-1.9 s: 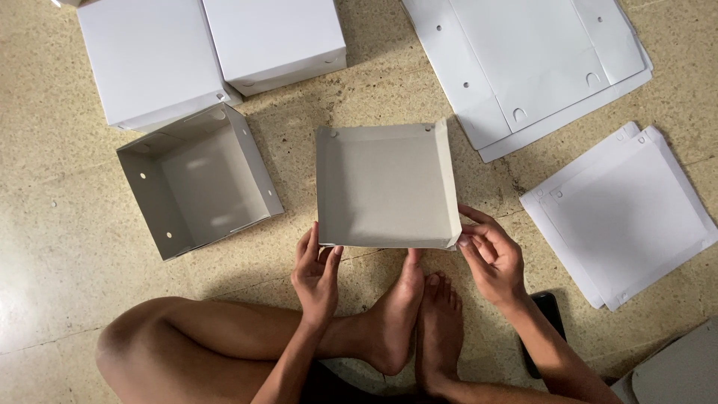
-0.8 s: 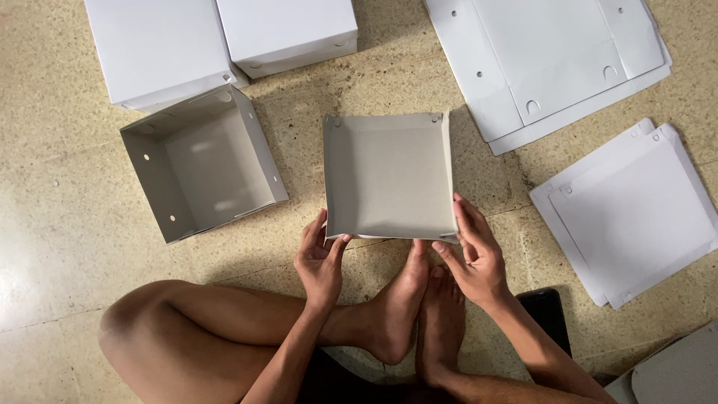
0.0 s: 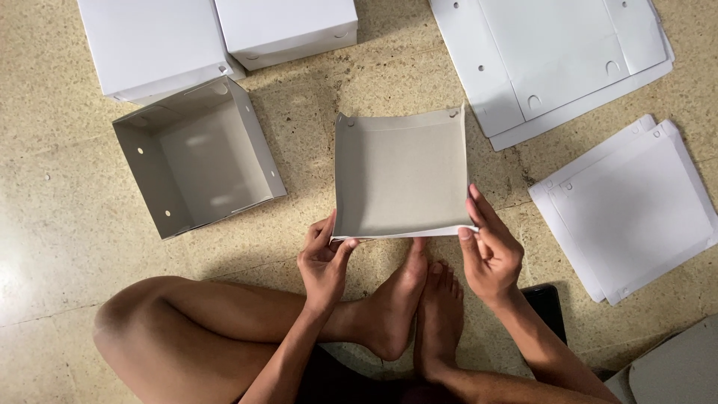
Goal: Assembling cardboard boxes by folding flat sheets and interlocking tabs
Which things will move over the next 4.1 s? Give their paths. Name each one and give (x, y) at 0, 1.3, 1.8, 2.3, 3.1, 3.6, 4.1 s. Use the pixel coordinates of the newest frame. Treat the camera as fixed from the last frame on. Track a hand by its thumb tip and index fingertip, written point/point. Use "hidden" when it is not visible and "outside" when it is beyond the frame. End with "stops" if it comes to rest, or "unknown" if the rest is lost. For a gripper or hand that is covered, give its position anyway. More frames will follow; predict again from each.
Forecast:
shallow white cardboard box lid: (402, 175) (382, 183) (379, 183) (376, 186) (371, 185) (394, 234) (395, 242)
left hand: (356, 240)/(330, 212) (428, 262)/(431, 246) (433, 263)/(435, 250) (427, 255)/(431, 246) (421, 250)/(426, 240) (434, 308)/(446, 293) (452, 200)/(449, 196)
right hand: (462, 231)/(465, 208) (444, 249)/(442, 248) (436, 252)/(441, 248) (437, 255)/(440, 252) (437, 262)/(432, 254) (450, 232)/(462, 205) (455, 229)/(462, 206)

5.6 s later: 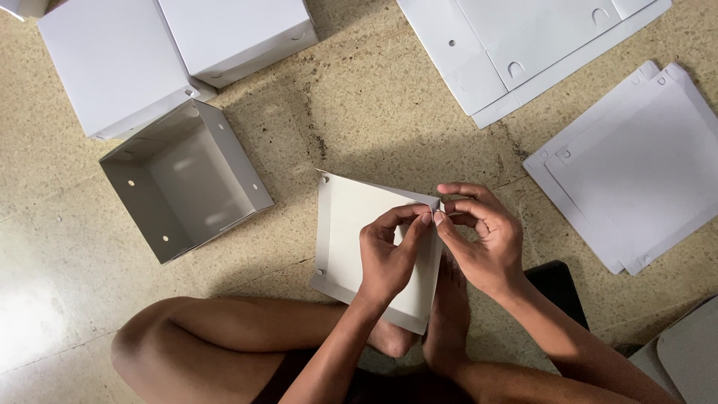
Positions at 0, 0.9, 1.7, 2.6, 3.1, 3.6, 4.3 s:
shallow white cardboard box lid: (376, 249) (373, 227) (363, 268) (376, 267) (380, 269) (383, 276) (386, 276)
left hand: (429, 216)/(430, 208) (453, 258)/(451, 266) (298, 220)/(300, 202) (294, 216)/(314, 208) (300, 216)/(316, 208) (304, 217)/(314, 207) (306, 218)/(318, 209)
right hand: (435, 214)/(437, 210) (472, 218)/(458, 191) (429, 239)/(423, 212) (442, 205)/(438, 187) (434, 195)/(431, 189) stops

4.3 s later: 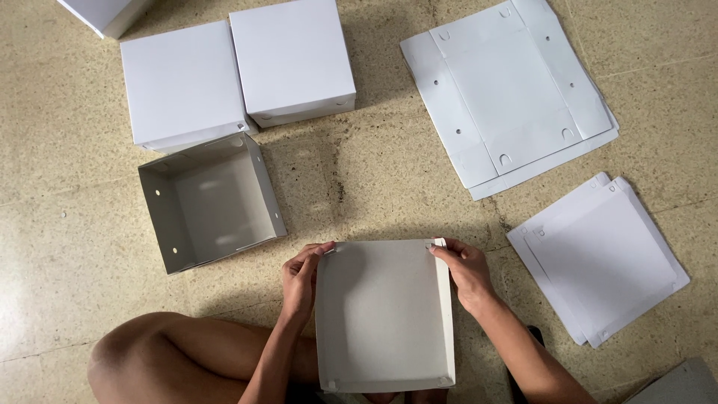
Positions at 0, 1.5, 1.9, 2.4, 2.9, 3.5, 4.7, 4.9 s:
shallow white cardboard box lid: (384, 314) (388, 313) (392, 314) (393, 309) (392, 200) (359, 228) (364, 245) (386, 279)
left hand: (320, 249)/(331, 242) (324, 249)/(331, 243) (323, 250)/(331, 252) (334, 227)/(344, 238) (438, 286)/(440, 243) (408, 287)/(409, 271) (413, 303)/(419, 291) (431, 346)/(438, 330)
right hand: (430, 249)/(435, 240) (435, 249)/(438, 243) (448, 243)/(439, 239) (440, 242)/(427, 241) (472, 237)/(470, 234) (420, 275)/(416, 277) (420, 278)/(422, 258) (432, 251)/(433, 239)

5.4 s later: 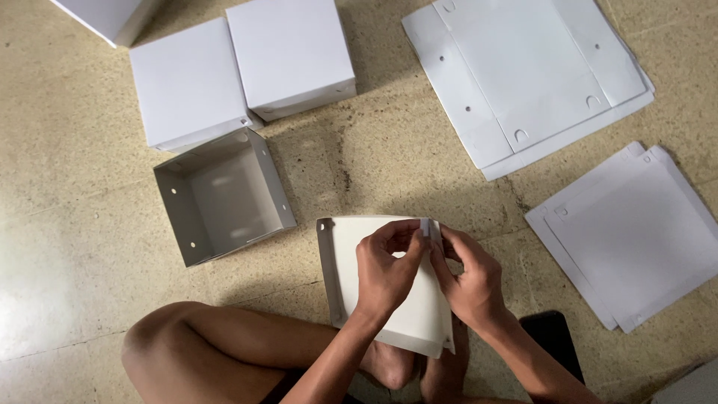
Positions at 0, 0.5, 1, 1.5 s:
left hand: (423, 232)/(422, 225) (426, 244)/(427, 238) (419, 238)/(426, 236) (412, 237)/(412, 229)
right hand: (432, 245)/(433, 232) (436, 238)/(439, 235) (430, 242)/(435, 240) (416, 271)/(412, 235)

